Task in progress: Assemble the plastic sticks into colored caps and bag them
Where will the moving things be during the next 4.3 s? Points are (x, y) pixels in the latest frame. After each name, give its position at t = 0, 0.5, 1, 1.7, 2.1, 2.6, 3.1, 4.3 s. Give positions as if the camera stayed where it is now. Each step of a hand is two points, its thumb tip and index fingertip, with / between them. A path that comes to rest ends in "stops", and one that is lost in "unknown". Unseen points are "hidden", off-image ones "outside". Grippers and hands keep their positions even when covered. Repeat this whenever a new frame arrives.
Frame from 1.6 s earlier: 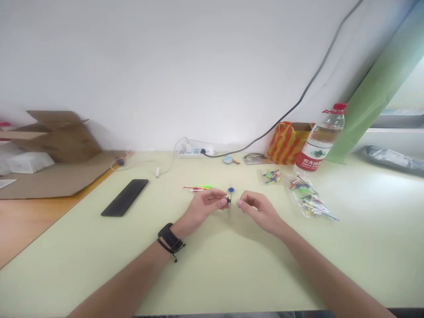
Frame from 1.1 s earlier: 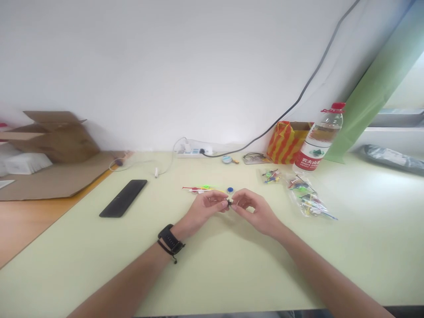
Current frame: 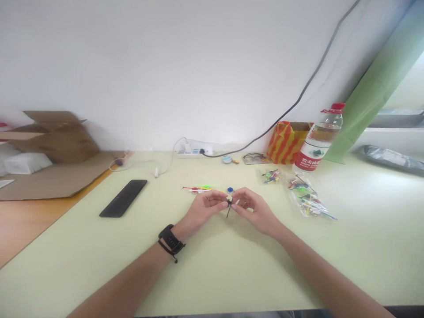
right hand: (233, 206)/(233, 200) (241, 197)/(238, 210) (233, 207)/(234, 201) (239, 198)/(242, 218) (234, 205)/(236, 199) (235, 204)/(235, 186) (243, 192)/(247, 208) (238, 200)/(253, 219)

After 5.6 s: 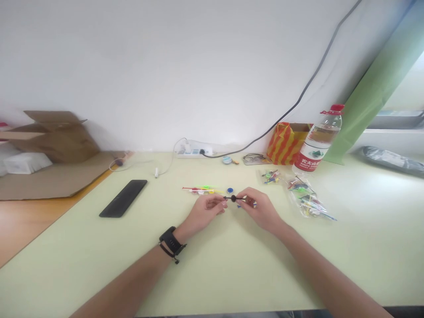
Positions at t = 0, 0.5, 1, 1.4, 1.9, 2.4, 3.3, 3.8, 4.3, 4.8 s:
black arrow stick with black cap: (234, 199) (258, 175) (265, 166) (253, 189) stops
blue arrow stick: (239, 207) (239, 207) (239, 207) (239, 207) (247, 205) (245, 203) (241, 193) (242, 195) (242, 212) (237, 199)
blue round cap: (230, 190) (230, 190) (230, 190) (230, 190) (230, 190) (230, 190) (230, 190) (232, 193) (231, 215) (225, 205)
left hand: (229, 203)/(229, 202) (229, 205)/(228, 206) (230, 207)/(229, 207) (229, 207)/(229, 208) (229, 207)/(229, 208) (230, 207)/(229, 209) (230, 208)/(230, 210) (230, 208)/(230, 209) (234, 219)/(235, 211) (231, 211)/(229, 205)
right hand: (238, 201)/(237, 201) (262, 180)/(260, 175) (269, 170)/(268, 167) (259, 192)/(256, 193) (254, 204)/(252, 207) (252, 203)/(251, 207) (249, 199)/(240, 200) (251, 202)/(246, 206) (250, 212)/(252, 218) (242, 198)/(234, 199)

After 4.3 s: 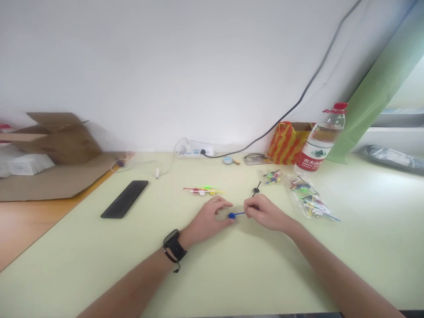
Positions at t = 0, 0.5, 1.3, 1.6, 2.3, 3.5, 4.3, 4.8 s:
blue arrow stick: (243, 213) (239, 200) (249, 194) (241, 192) (227, 208) (235, 213) (230, 203) (232, 203)
blue round cap: (232, 216) (226, 206) (228, 205) (226, 203) (230, 207) (234, 209) (229, 201) (232, 202)
left hand: (235, 220)/(236, 211) (233, 211)/(230, 206) (236, 218)/(234, 204) (233, 213)/(232, 201) (237, 213)/(240, 207) (235, 214)/(237, 207) (230, 203)/(230, 198) (232, 208)/(232, 201)
right hand: (252, 213)/(254, 219) (243, 199)/(236, 199) (248, 190)/(240, 196) (243, 194)/(241, 196) (237, 207)/(240, 208) (241, 197)/(239, 194) (237, 205)/(248, 215) (235, 206)/(234, 202)

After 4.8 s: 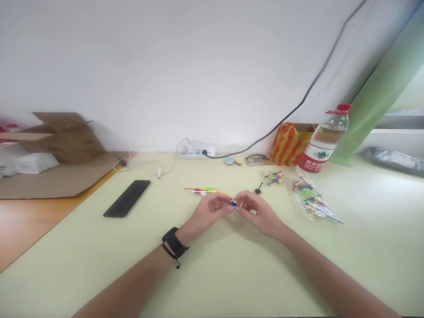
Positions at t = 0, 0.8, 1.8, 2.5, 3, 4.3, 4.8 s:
left hand: (233, 209)/(233, 202) (229, 200)/(229, 196) stops
right hand: (236, 207)/(235, 203) (243, 197)/(251, 208) (240, 205)/(254, 174) (241, 207)/(233, 198) (236, 209)/(237, 202) (238, 209)/(236, 188) (235, 208)/(243, 217)

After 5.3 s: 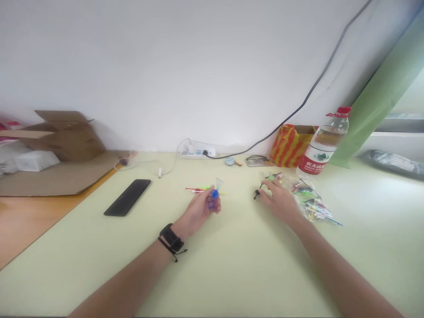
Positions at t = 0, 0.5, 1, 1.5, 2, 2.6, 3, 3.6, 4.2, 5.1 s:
black arrow stick with black cap: (257, 193) (241, 200) (234, 192) (236, 196) (233, 198) (236, 198) (236, 197) (237, 200) (237, 195) (237, 195)
blue arrow stick: (216, 193) (224, 198) (230, 211) (226, 200) (217, 205) (226, 206) (229, 207) (227, 205) (228, 197) (228, 197)
blue round cap: (215, 194) (222, 197) (229, 211) (226, 199) (217, 204) (226, 206) (229, 206) (227, 205) (228, 197) (228, 197)
bunch of colored sticks with caps: (199, 190) (199, 190) (210, 183) (228, 191) (218, 197) (221, 195) (224, 197) (223, 193) (223, 187) (223, 187)
empty clear plastic bag: hidden hidden hidden hidden hidden hidden hidden hidden (230, 183) (228, 141)
left hand: (216, 186)/(216, 198) (227, 202)/(221, 201) (211, 191)/(212, 180) (229, 217)/(234, 193) (228, 226)/(227, 191) (227, 211)/(224, 194) (233, 223)/(232, 196) (227, 202)/(229, 202) (224, 205)/(230, 190) (212, 147)/(211, 138)
right hand: (263, 191)/(261, 185) (248, 203)/(247, 202) (235, 218)/(232, 195) (235, 212)/(234, 189) (240, 218)/(230, 193) (236, 216)/(231, 202) (236, 210)/(232, 204) (232, 214)/(228, 203) (236, 187)/(236, 185) (245, 138)/(242, 140)

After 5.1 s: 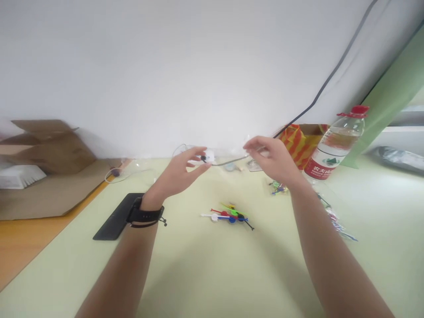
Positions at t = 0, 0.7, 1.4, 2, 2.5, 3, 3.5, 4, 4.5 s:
empty clear plastic bag: (229, 154) (228, 208) (224, 189) (227, 184) (223, 181) (223, 184) (220, 184) (223, 175) (230, 182)
left hand: (211, 163)/(210, 150) (223, 187)/(225, 178) (214, 179)/(211, 182) (214, 179)/(213, 184) (214, 178)/(216, 178) (216, 180)/(217, 180) (216, 180)/(217, 181) (214, 175)/(215, 174) (223, 176)/(228, 175)
right hand: (249, 151)/(245, 152) (235, 182)/(230, 175) (239, 192)/(231, 181) (241, 180)/(237, 167) (233, 172)/(232, 164) (232, 174)/(230, 168) (231, 173)/(229, 174) (234, 167)/(235, 170) (233, 190)/(220, 184)

